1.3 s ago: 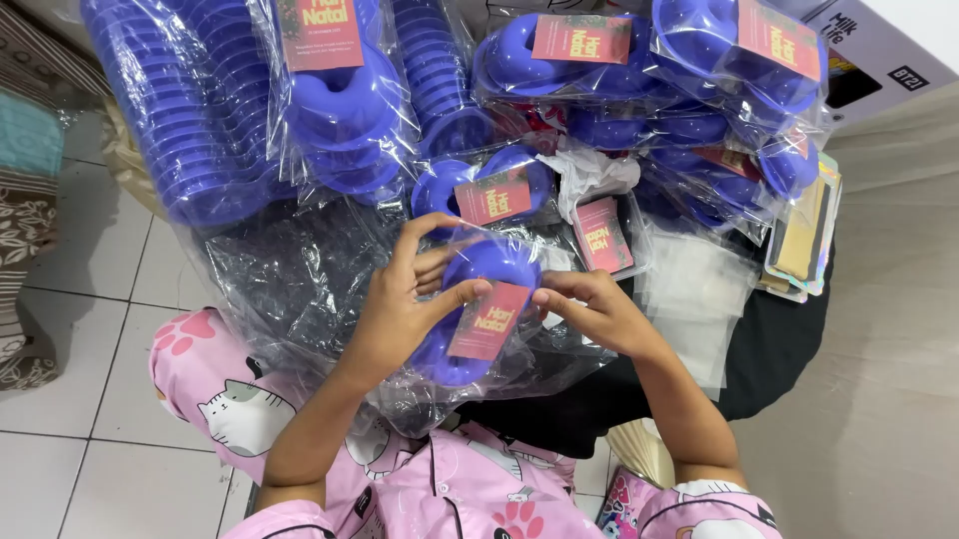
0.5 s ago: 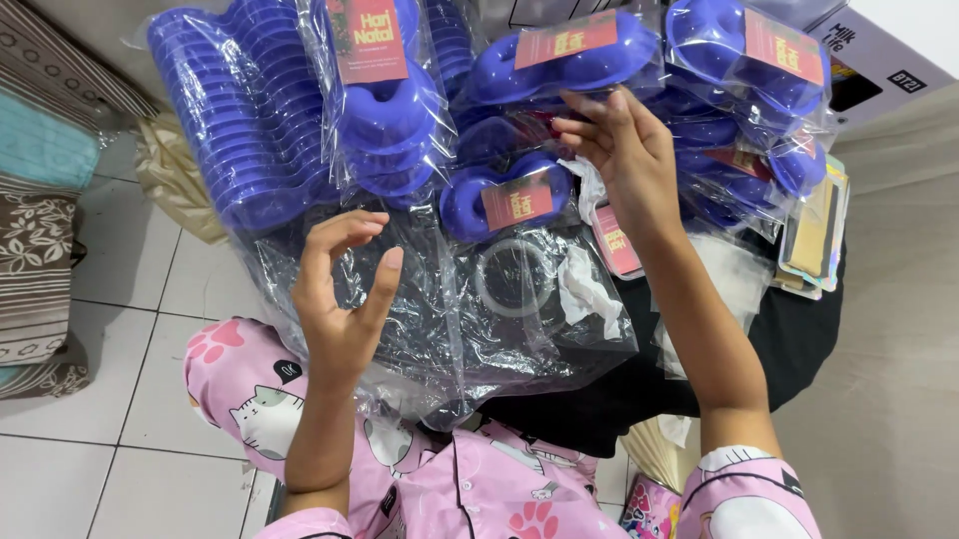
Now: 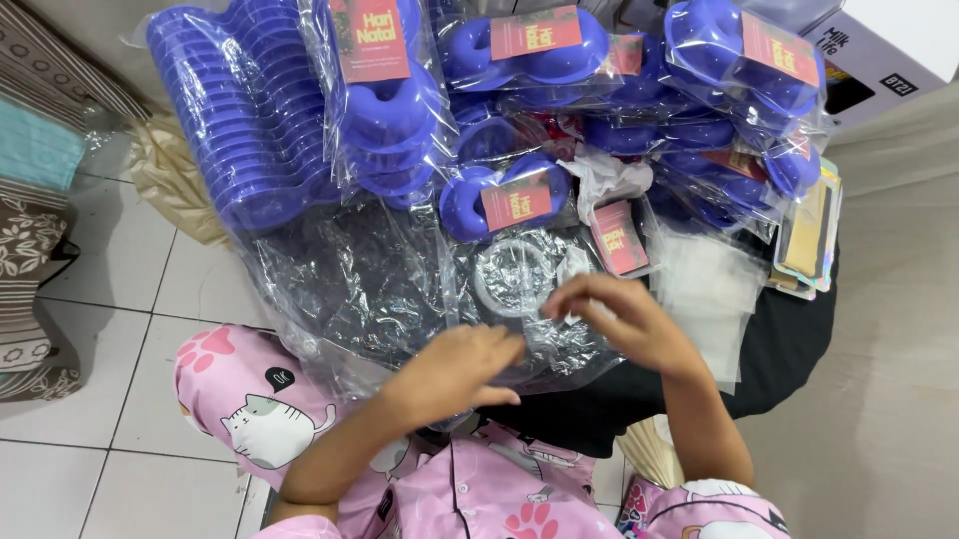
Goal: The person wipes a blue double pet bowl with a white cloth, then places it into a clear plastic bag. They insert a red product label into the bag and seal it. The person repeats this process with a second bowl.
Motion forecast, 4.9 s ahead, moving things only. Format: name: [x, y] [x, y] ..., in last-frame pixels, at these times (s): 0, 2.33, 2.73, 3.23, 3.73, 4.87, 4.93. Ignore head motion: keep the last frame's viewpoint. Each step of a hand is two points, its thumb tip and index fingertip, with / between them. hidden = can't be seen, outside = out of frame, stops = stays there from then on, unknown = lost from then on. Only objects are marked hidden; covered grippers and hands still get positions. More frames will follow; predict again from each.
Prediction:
blue double pet bowl: hidden hidden [419, 242] [409, 268] [524, 490] [526, 283] [524, 284]
white cloth: [575, 269] [575, 269] [575, 269] [575, 269] [575, 269] [602, 286] [599, 285]
large clear plastic bag: [437, 284] [420, 296] [415, 295] [422, 293] [427, 278] [411, 264] [411, 264]
left hand: [517, 404]/[513, 362] [557, 404]/[568, 414] [550, 389]/[559, 403] [551, 395]/[560, 401] [554, 411]/[556, 374] [506, 314]/[492, 248] [505, 313]/[495, 248]
right hand: [575, 301]/[548, 311] [402, 224]/[380, 208] [409, 293]/[371, 279] [476, 323]/[451, 302] [549, 500]/[537, 499] [597, 315]/[599, 283] [595, 321]/[597, 285]

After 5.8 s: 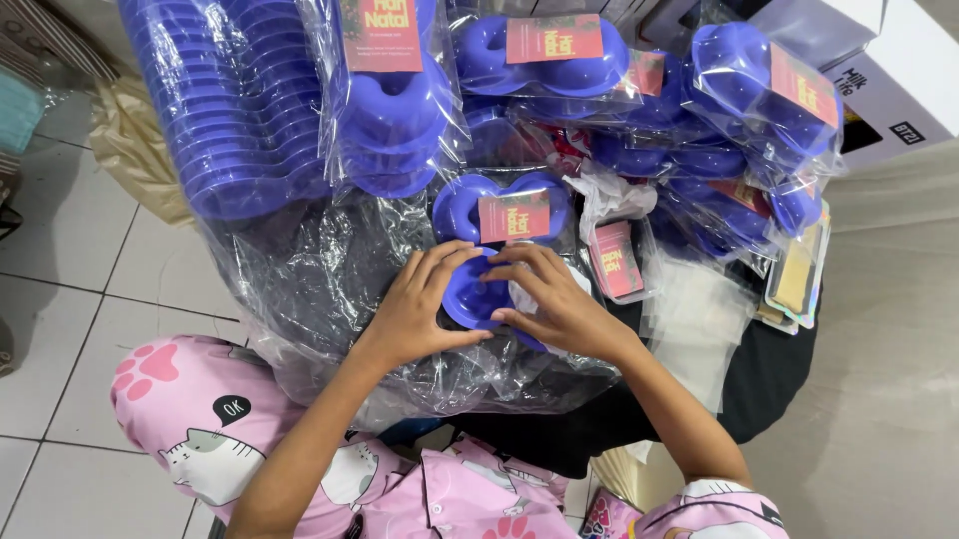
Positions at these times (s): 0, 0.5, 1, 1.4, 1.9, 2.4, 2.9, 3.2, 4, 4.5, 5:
white cloth: [539, 304] [543, 276] [525, 266] [513, 296] [518, 267] [507, 285] [519, 281] [519, 271] [537, 278] [555, 304] [556, 295]
right hand: [490, 310]/[488, 284] [551, 287]/[530, 262] [530, 293]/[512, 269] [512, 319]/[503, 307] [512, 294]/[529, 295] [513, 308]/[511, 294] [516, 302]/[523, 296] [514, 305]/[522, 296] [538, 291]/[536, 291] [577, 318]/[563, 317] [568, 321]/[551, 302]

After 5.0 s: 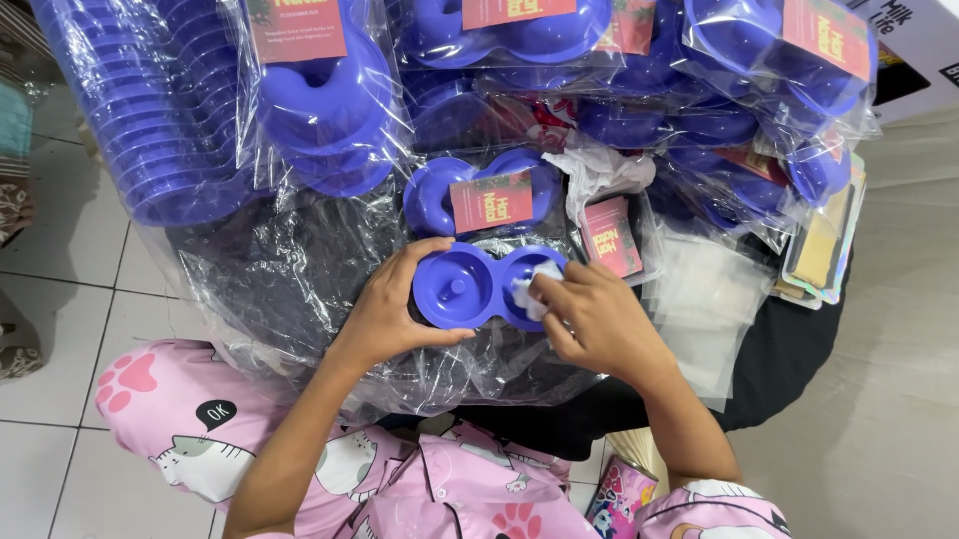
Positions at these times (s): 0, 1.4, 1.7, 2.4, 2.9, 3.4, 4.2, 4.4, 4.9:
white cloth: [533, 290] [531, 308] [531, 247] [511, 250] [493, 273] [535, 259] [480, 312] [482, 297] [454, 252]
right hand: [553, 314]/[536, 293] [533, 290]/[535, 268] [529, 298]/[538, 285] [512, 290]/[500, 273] [492, 311]/[483, 300] [543, 263]/[539, 259] [484, 340]/[472, 317] [496, 317]/[483, 303] [466, 262]/[455, 251]

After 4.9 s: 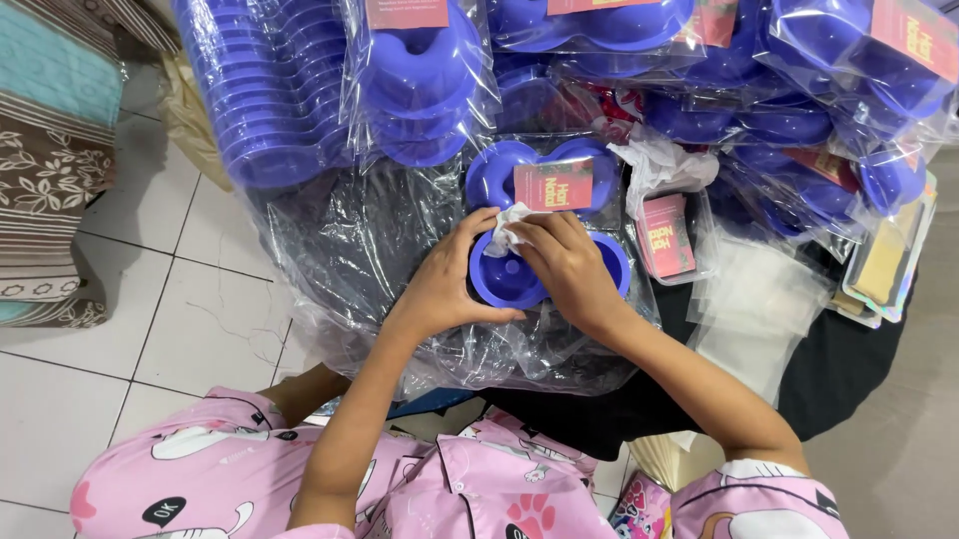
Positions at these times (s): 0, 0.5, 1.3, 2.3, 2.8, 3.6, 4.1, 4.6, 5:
white cloth: [509, 231] [495, 283] [576, 256] [566, 264] [553, 237] [538, 238] [574, 257] [525, 237] [547, 252]
left hand: [519, 325]/[496, 213] [515, 324]/[505, 214] [521, 330]/[510, 219] [522, 331]/[511, 227] [525, 331]/[508, 228] stops
right hand: [520, 241]/[511, 229] [521, 301]/[498, 301] [581, 278]/[565, 281] [568, 276]/[571, 272] [552, 248]/[559, 247] [555, 263]/[537, 247] [593, 288]/[557, 266] [523, 273]/[499, 250] [566, 282]/[541, 262]

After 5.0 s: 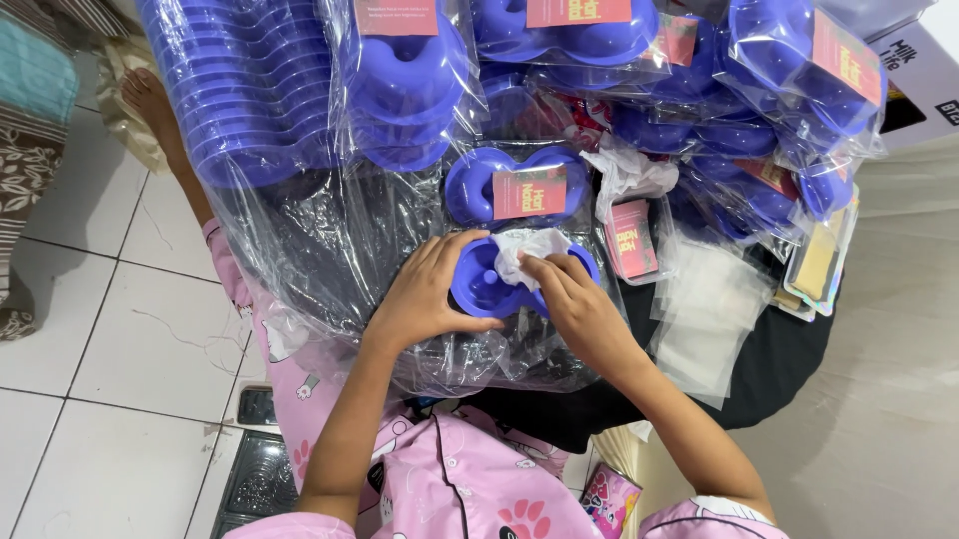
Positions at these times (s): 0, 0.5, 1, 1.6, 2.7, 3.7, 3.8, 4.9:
white cloth: [527, 252] [588, 301] [537, 265] [586, 271] [585, 278] [582, 279] [615, 288] [485, 251]
left hand: [499, 333]/[486, 233] [499, 331]/[486, 234] [501, 332]/[489, 234] [500, 333]/[489, 234] [498, 331]/[489, 237] [499, 333]/[487, 236] [497, 334]/[487, 238] [499, 338]/[475, 213]
right hand: [546, 279]/[522, 261] [588, 325]/[578, 309] [531, 288]/[518, 276] [590, 293]/[581, 274] [603, 280]/[617, 266] [625, 282]/[623, 276] [659, 295]/[661, 288] [493, 258]/[480, 249]

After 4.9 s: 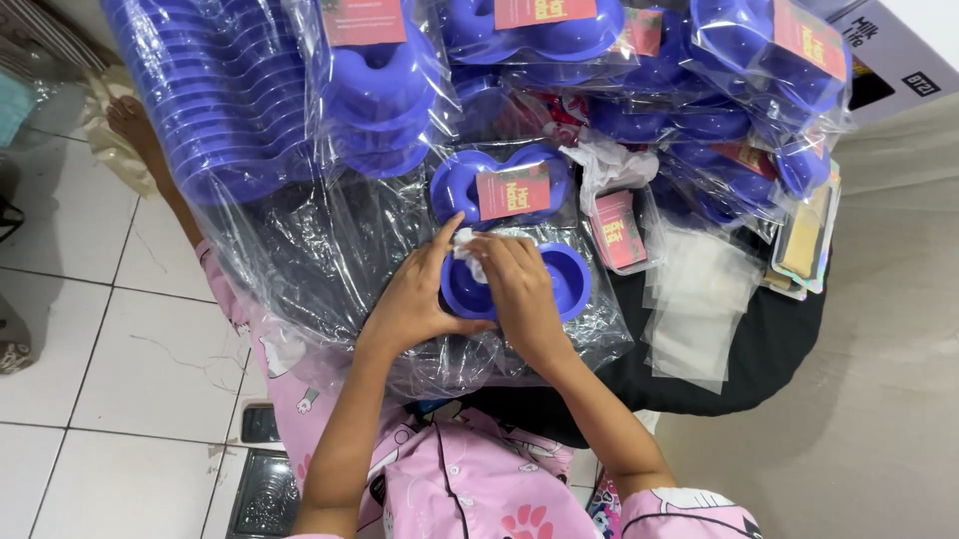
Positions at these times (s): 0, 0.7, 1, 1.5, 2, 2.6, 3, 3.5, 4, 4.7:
white cloth: [474, 250] [477, 265] [492, 275] [485, 262] [478, 274] [466, 283] [510, 289] [509, 269] [490, 259] [551, 274]
left hand: [494, 336]/[461, 214] [494, 335]/[479, 239] [491, 332]/[476, 241] [494, 332]/[477, 243] [488, 334]/[474, 243] [483, 330]/[474, 241] [487, 336]/[475, 243] [486, 331]/[477, 244] [474, 319]/[471, 246] [492, 334]/[478, 235]
right hand: [481, 257]/[468, 249] [494, 268]/[485, 259] [479, 312]/[460, 302] [479, 265]/[478, 259] [486, 306]/[491, 281] [462, 321]/[468, 310] [483, 319]/[501, 291] [458, 322]/[476, 286] [446, 293]/[477, 255] [562, 298]/[552, 282]

